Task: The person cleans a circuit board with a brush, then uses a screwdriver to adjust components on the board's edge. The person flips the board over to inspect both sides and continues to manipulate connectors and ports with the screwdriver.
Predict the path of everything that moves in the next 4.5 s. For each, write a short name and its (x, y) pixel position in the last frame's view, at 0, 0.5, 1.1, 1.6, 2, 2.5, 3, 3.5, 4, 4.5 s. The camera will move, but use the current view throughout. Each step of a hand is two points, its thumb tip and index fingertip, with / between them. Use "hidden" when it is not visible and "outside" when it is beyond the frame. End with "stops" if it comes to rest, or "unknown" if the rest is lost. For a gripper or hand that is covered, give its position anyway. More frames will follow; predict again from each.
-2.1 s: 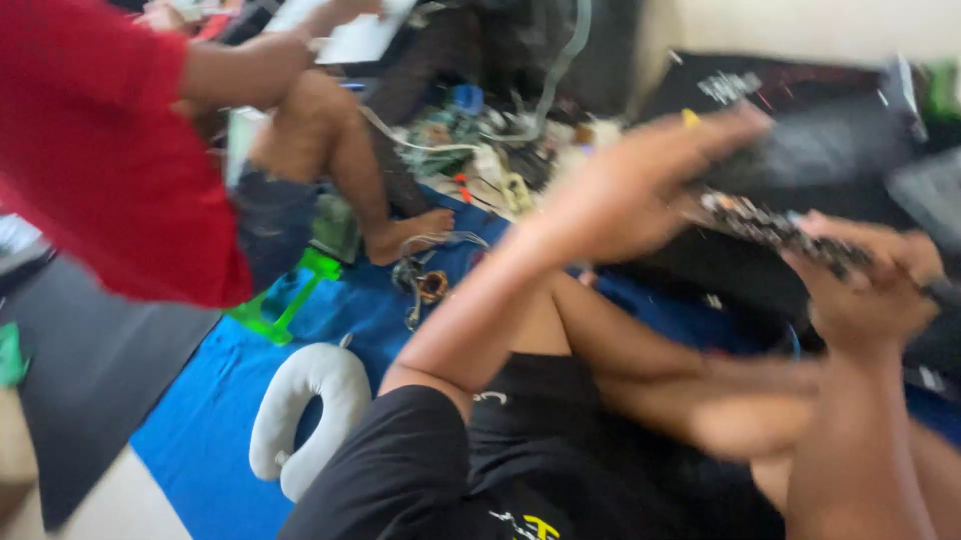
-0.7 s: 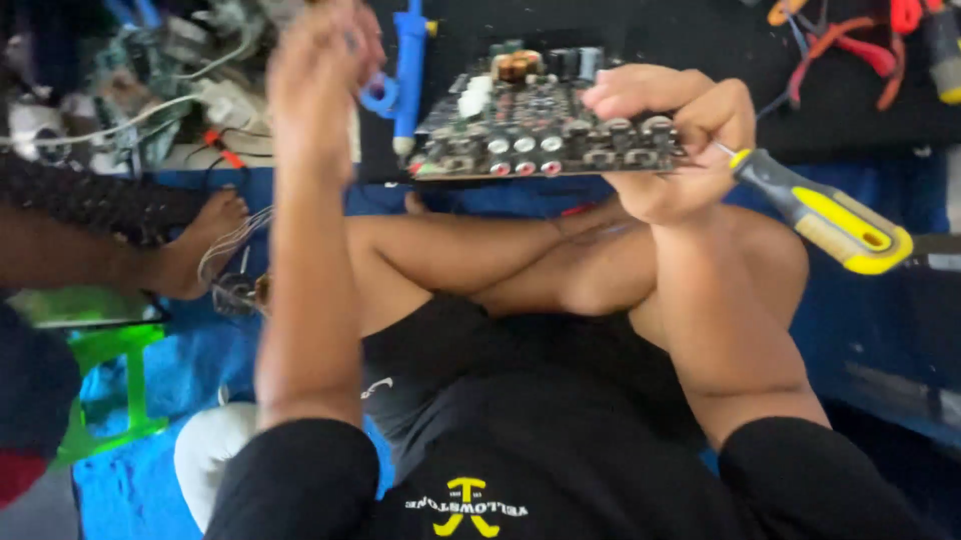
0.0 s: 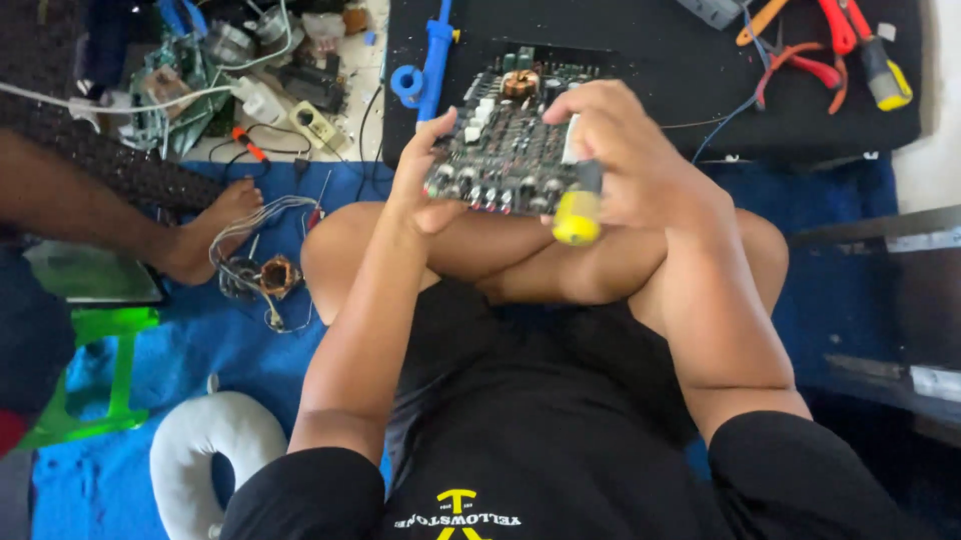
amplifier circuit board with black end panel: (510, 135) (518, 91) (558, 65) (557, 90) (567, 178) (608, 103) (592, 10) (613, 8) (593, 23) (579, 10)
yellow and black screwdriver: (580, 202) outside outside stops
left hand: (449, 115)/(476, 122) (457, 90)/(466, 74) (483, 127)/(494, 65) (494, 120)/(506, 66) (512, 146)/(517, 121) (522, 135)/(518, 129) (465, 47)/(466, 45) (442, 42)/(449, 27) (476, 34)/outside (533, 65)/outside
right hand: (576, 187)/(595, 159) (669, 59)/(710, 69) (736, 10)/(693, 21) (659, 67)/(658, 28) unknown

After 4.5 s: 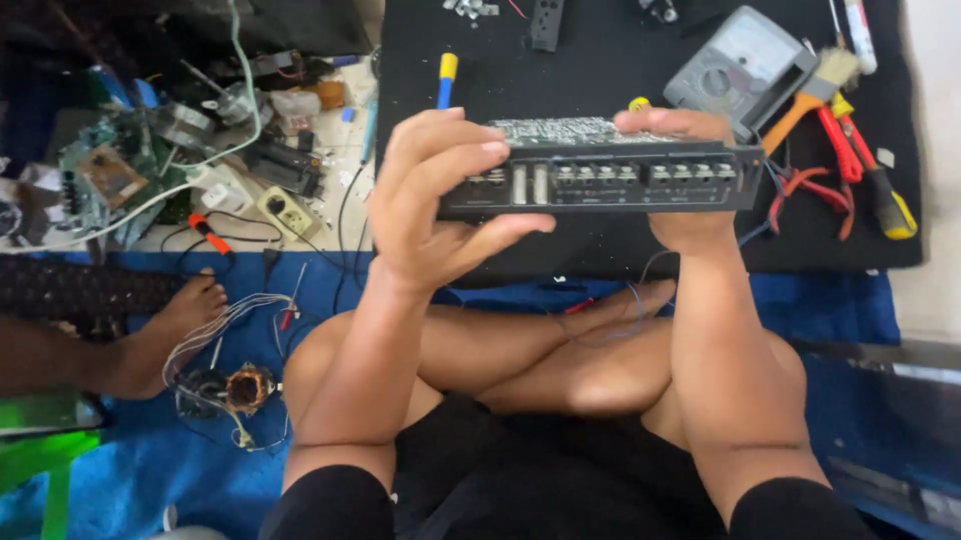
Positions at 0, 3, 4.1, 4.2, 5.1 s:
amplifier circuit board with black end panel: (589, 165) (540, 225) (528, 228) stops
yellow and black screwdriver: (640, 105) (919, 326) (565, 415) (571, 416) (542, 407)
left hand: (554, 216)/(494, 153) (550, 260)/(502, 204) (542, 268)/(494, 216) stops
right hand: (625, 170)/(664, 118) outside outside/(575, 513) outside/(585, 520) outside/(555, 493)

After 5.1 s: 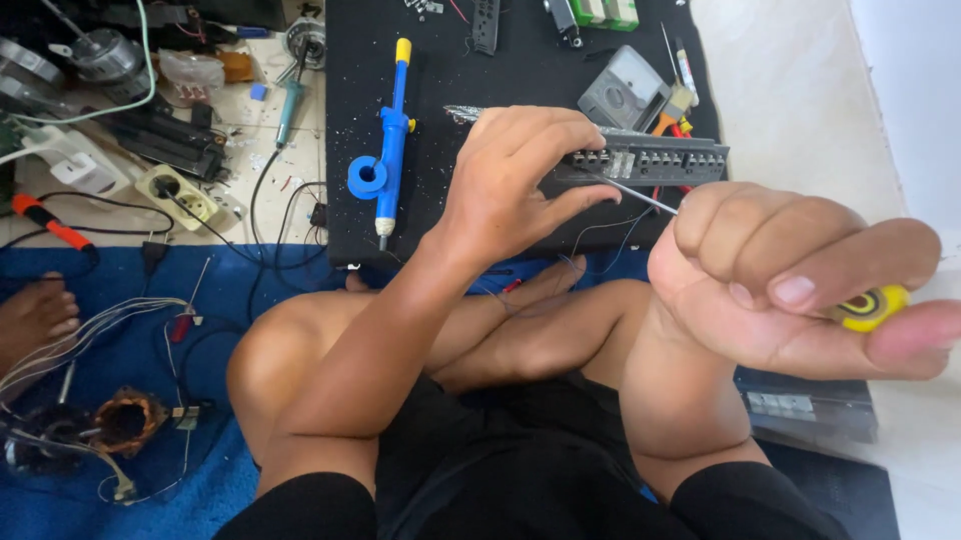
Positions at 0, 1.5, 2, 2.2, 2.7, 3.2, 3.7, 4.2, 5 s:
amplifier circuit board with black end panel: (613, 154) (618, 133) (558, 145) (600, 156) (594, 138) (601, 110) (626, 171) (615, 187) (662, 200)
yellow and black screwdriver: (751, 251) hidden hidden hidden (740, 168) (738, 179) (829, 191) (748, 204) (792, 264)
left hand: (614, 193)/(599, 139) (612, 170)/(572, 115) (602, 170)/(555, 116) (614, 181)/(569, 127) (607, 182)/(577, 119) (576, 155)/(532, 92) (596, 210)/(579, 101) (626, 238)/(620, 128) (494, 118)/(480, 94)
right hand: outside/(808, 293) (853, 208)/(776, 147) (695, 155)/(683, 121) unknown

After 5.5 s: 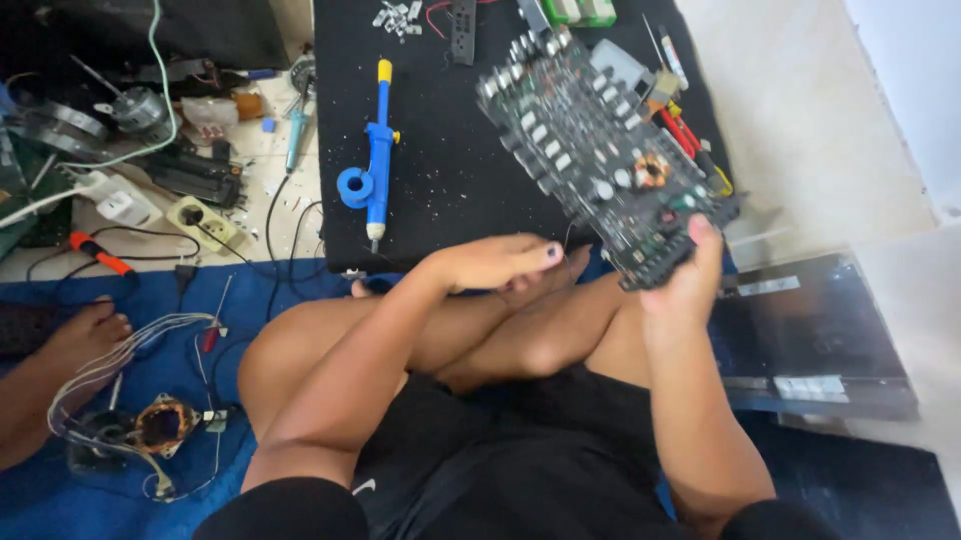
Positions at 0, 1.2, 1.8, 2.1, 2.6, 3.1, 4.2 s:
amplifier circuit board with black end panel: (604, 153) (505, 155) (494, 157) (491, 152) (504, 152) (499, 170) (528, 199)
yellow and black screwdriver: hidden (607, 242) (567, 284) (569, 281) (573, 286) (532, 297) (543, 295)
left hand: (556, 248)/(549, 255) (461, 181)/(509, 168) (488, 192)/(497, 190) (505, 207)/(478, 195) (496, 203)/(480, 180) (482, 199)/(484, 189) (489, 221)/(510, 206)
right hand: (703, 216)/(695, 207) (578, 251)/(576, 246) (565, 299)/(562, 263) (569, 296)/(567, 267) (573, 301)/(568, 274) (541, 313)/(531, 283) (549, 307)/(538, 283)

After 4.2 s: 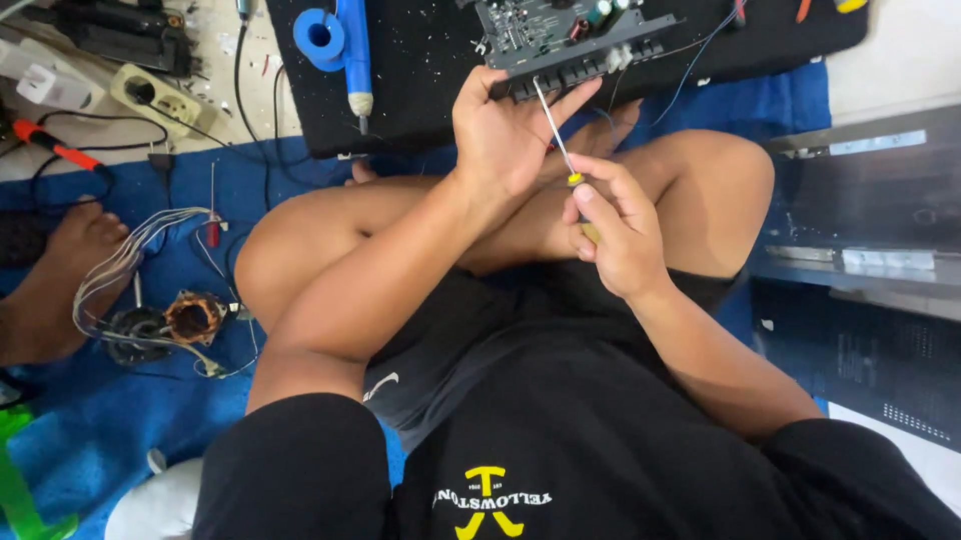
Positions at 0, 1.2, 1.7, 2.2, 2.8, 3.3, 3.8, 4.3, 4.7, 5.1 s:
amplifier circuit board with black end panel: (563, 33) (568, 30) (560, 8) outside (579, 59) outside outside outside outside outside
yellow and black screwdriver: (577, 180) (599, 181) (601, 182) (608, 181) (612, 195) (615, 182) (607, 171) (602, 165) (609, 169) (603, 173)
left hand: (503, 74)/(534, 46) (521, 70)/(529, 36) (529, 78)/(535, 36) (529, 90)/(522, 41) (548, 96)/(561, 60) (539, 80)/(550, 59) (549, 73)/(546, 44) (542, 61)/(549, 29) (535, 55)/(545, 28) (544, 61)/(553, 27)
right hand: (584, 197)/(572, 164) (621, 184)/(592, 162) (609, 193)/(595, 160) (617, 184)/(602, 160) (620, 194)/(611, 169) (639, 195)/(607, 155) (589, 187)/(598, 165) (621, 181)/(601, 162) (642, 185)/(611, 146) (604, 208)/(606, 161)

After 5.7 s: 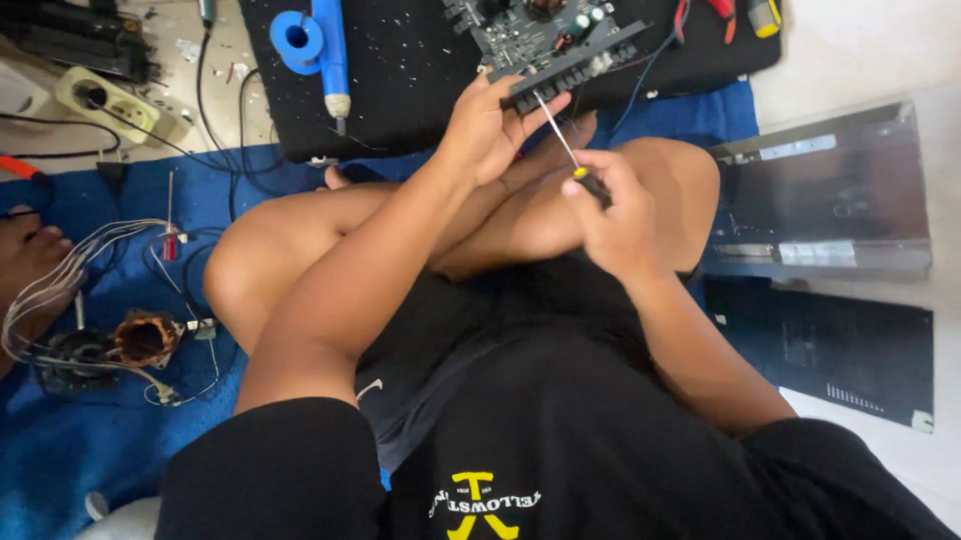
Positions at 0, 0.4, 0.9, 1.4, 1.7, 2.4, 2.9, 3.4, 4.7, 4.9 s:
amplifier circuit board with black end panel: (544, 42) (543, 24) outside outside outside outside outside outside outside outside
yellow and black screwdriver: (581, 174) (591, 164) (661, 83) outside outside outside outside outside outside outside
left hand: (519, 75)/(529, 62) (522, 67)/(530, 50) outside outside outside outside outside outside outside outside
right hand: (582, 191)/(579, 158) (586, 193)/(590, 155) (657, 121)/(748, 68) outside (818, 63)/outside (807, 119)/(892, 30) (807, 118)/(876, 39) (778, 88)/(919, 19) (795, 33)/outside (796, 86)/(877, 21)

